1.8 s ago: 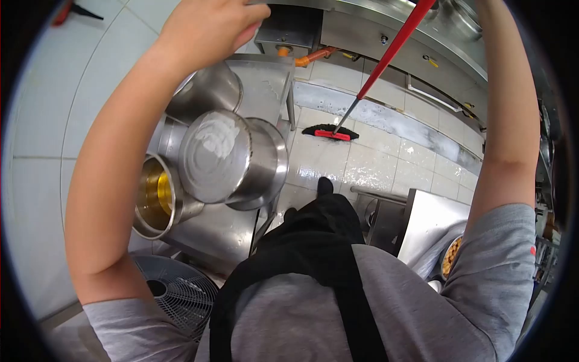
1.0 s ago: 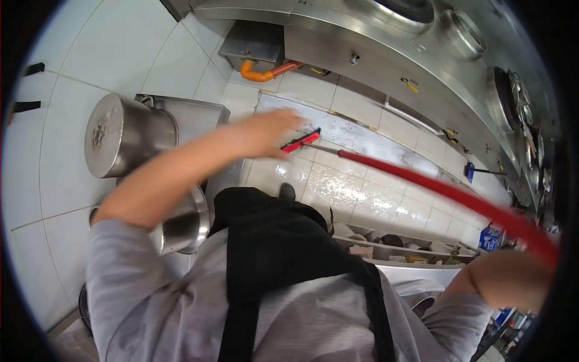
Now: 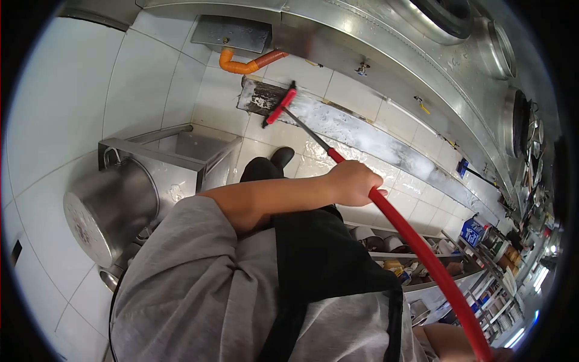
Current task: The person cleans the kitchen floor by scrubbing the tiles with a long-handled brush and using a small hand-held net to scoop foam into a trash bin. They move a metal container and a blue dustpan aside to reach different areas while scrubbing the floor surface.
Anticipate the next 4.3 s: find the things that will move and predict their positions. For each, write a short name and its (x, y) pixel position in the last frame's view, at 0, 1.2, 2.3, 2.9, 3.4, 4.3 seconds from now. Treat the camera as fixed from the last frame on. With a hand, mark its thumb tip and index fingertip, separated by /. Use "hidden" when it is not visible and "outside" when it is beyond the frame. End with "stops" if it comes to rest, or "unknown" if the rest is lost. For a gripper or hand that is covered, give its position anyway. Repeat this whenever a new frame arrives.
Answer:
red long-handled floor brush: (373, 193) (439, 216) (473, 235) (466, 219) (425, 172) (400, 163)
left hand: (382, 191)/(361, 187) (424, 211)/(414, 204) (473, 239)/(468, 231) (435, 207)/(437, 201) (403, 162)/(406, 158) (378, 138)/(381, 134)

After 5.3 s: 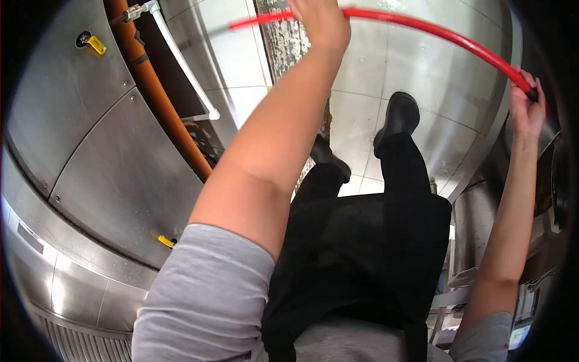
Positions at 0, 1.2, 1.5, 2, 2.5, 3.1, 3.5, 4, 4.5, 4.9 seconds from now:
red long-handled floor brush: (351, 13) (328, 12) hidden hidden hidden hidden hidden hidden hidden hidden
left hand: outside outside/(301, 13) outside unknown

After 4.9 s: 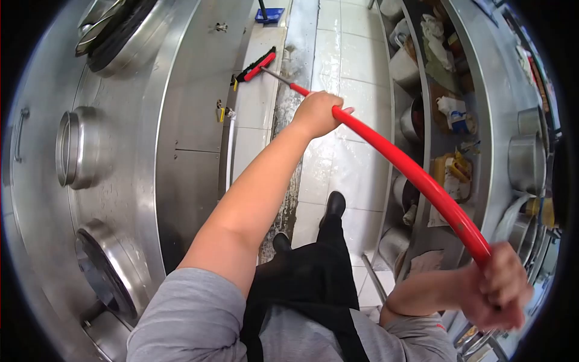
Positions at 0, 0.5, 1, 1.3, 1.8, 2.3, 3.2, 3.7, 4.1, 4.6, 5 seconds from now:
red long-handled floor brush: (345, 118) (349, 253) (248, 344) (190, 185) (468, 184) (465, 77) outside outside outside outside outside
left hand: (352, 113)/(330, 116) (388, 192)/(352, 195) (331, 300)/(313, 298) (297, 102)/(292, 114) (496, 176)/(457, 170) unknown

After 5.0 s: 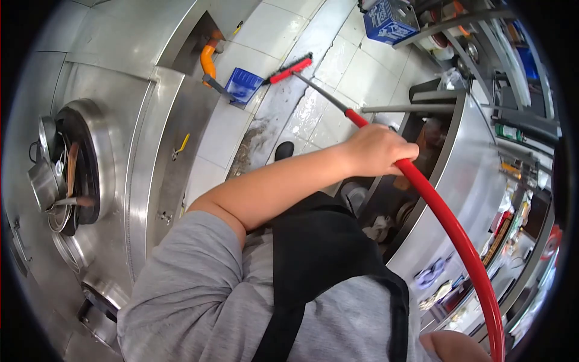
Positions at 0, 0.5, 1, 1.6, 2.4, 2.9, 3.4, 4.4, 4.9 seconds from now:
red long-handled floor brush: (336, 184) (358, 44) (353, 26) (346, 44) (350, 28) (346, 24) (328, 22) (295, 37) (322, 41)
blue long-handled dustpan: (242, 85) (242, 85) (243, 91) (224, 132) stops

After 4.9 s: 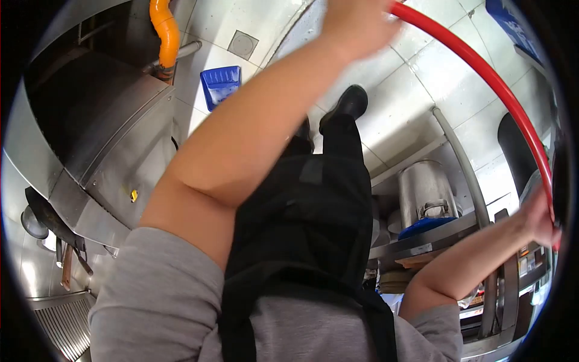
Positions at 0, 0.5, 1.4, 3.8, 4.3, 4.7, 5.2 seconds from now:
red long-handled floor brush: (403, 12) outside hidden (170, 356) (168, 336) outside outside
left hand: (392, 13)/(380, 0) outside outside (195, 345)/(191, 337) (208, 276)/(205, 276) (234, 312)/(221, 306) (254, 354)/(235, 348)

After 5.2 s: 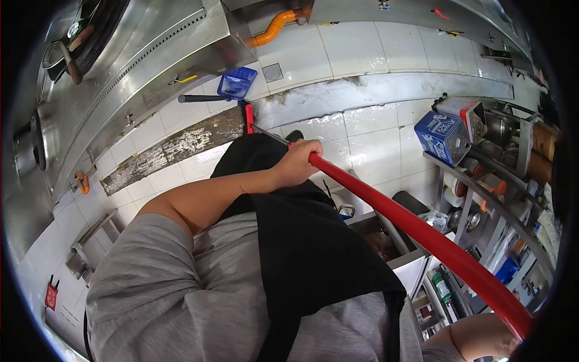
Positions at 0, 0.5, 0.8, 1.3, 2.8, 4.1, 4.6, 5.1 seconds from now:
red long-handled floor brush: (321, 163) (332, 147) (296, 146) (237, 140) (460, 134) (522, 137) (459, 132) (437, 140)
blue long-handled dustpan: (236, 84) (236, 84) (236, 84) (236, 84) (261, 96) (392, 85) stops
left hand: (323, 166)/(315, 159) (352, 160)/(337, 151) (347, 161)/(328, 149) (341, 147)/(325, 134) (228, 110)/(227, 102) (431, 94)/(430, 86) (434, 97)/(433, 91) (435, 98)/(434, 91)

